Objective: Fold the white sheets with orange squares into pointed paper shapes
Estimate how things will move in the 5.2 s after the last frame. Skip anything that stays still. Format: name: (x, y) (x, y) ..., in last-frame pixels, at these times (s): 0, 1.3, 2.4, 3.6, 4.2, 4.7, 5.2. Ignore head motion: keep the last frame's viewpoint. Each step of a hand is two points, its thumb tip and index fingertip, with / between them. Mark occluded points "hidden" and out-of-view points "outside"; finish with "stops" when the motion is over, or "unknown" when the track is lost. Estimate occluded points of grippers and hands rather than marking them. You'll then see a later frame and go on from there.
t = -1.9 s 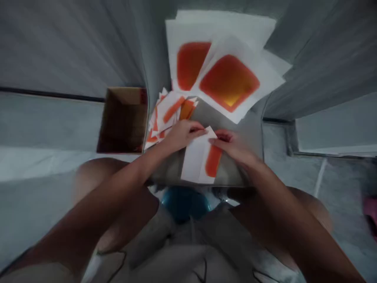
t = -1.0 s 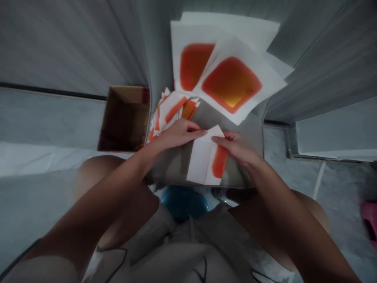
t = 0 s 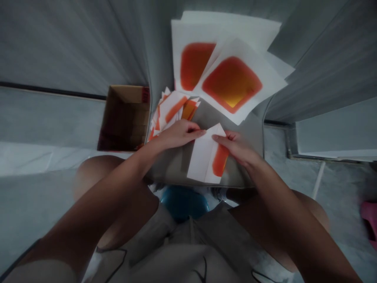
left hand: (208, 132)/(196, 140) (217, 163)/(219, 145) (210, 136)/(210, 129) (206, 129)/(206, 123) (210, 139)/(216, 134) (209, 148)/(217, 141) (211, 149)/(215, 136)
right hand: (211, 135)/(209, 138) (219, 143)/(213, 140) stops

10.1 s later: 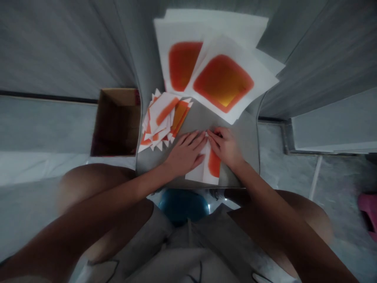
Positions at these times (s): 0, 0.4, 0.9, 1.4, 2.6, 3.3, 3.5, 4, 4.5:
partly folded white and orange paper: (204, 160) (205, 160) (205, 160) (204, 158) (204, 160) (205, 172) (206, 164) (207, 159) (201, 166)
left hand: (204, 154)/(208, 138) (204, 154)/(207, 137) (197, 158)/(196, 140) (199, 149)/(205, 140) (200, 140)/(200, 131) (197, 152)/(193, 151) (192, 150)/(187, 152) (194, 182)/(188, 173) (184, 183)/(182, 173)
right hand: (209, 138)/(205, 131) (209, 137)/(205, 131) (209, 137)/(205, 131) (216, 136)/(209, 129) (211, 143)/(215, 144) (198, 151)/(196, 152) (212, 140)/(210, 134) (210, 194)/(201, 184) (218, 166)/(219, 158)

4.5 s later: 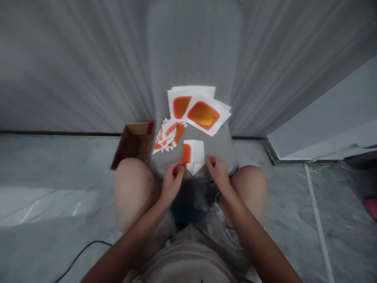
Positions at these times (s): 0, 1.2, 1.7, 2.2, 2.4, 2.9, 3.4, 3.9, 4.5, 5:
left hand: (183, 167)/(182, 163) (190, 148)/(194, 145) (190, 150)/(194, 143) (191, 151)/(197, 143) (191, 151)/(197, 144) (191, 150)/(197, 143) stops
right hand: (207, 160)/(208, 157) (196, 146)/(191, 145) (196, 148)/(191, 145) (195, 149)/(190, 146) (195, 149)/(191, 147) (195, 150)/(190, 150) (195, 152)/(191, 151) (196, 153)/(192, 153) (201, 142)/(199, 142) (196, 149)/(193, 149)

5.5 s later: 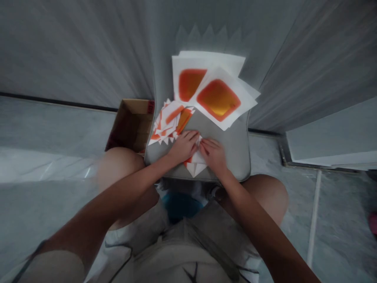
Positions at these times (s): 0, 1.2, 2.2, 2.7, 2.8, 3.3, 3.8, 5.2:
left hand: (196, 143)/(201, 135) (196, 144)/(202, 133) (196, 144)/(201, 135) (197, 146)/(204, 136) (198, 147)/(204, 138) (198, 148)/(204, 139) (197, 145)/(202, 134) (190, 140)/(183, 135)
right hand: (201, 145)/(196, 143) (201, 145)/(198, 141) (201, 146)/(197, 144) (201, 146)/(197, 145) (201, 146)/(197, 144) (203, 152)/(200, 143) (209, 158)/(205, 149) (200, 138)/(202, 137)

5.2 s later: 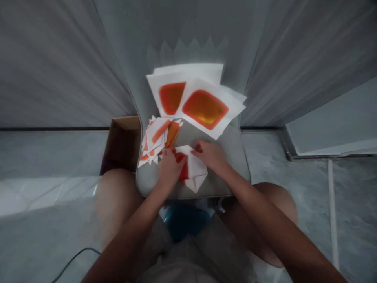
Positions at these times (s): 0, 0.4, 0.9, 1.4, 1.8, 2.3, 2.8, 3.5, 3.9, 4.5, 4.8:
partly folded white and orange paper: (192, 167) (192, 167) (193, 165) (191, 171) (192, 172) (192, 171) (192, 172) (195, 174) stops
left hand: (184, 155)/(175, 150) (185, 156)/(178, 153) (183, 154)/(175, 149) (183, 155)/(183, 153) (185, 157)/(188, 154) (185, 151)/(183, 150) (183, 155)/(186, 152) (189, 162)/(192, 163) (191, 163)/(193, 162) (190, 158)/(194, 154) (190, 159)/(193, 153)
right hand: (193, 150)/(195, 149) (188, 148)/(192, 150) (190, 147)/(192, 148) (195, 157)/(194, 151) (196, 158)/(192, 154) (195, 158)/(193, 154) (196, 158)/(193, 154) (199, 155)/(194, 153) stops

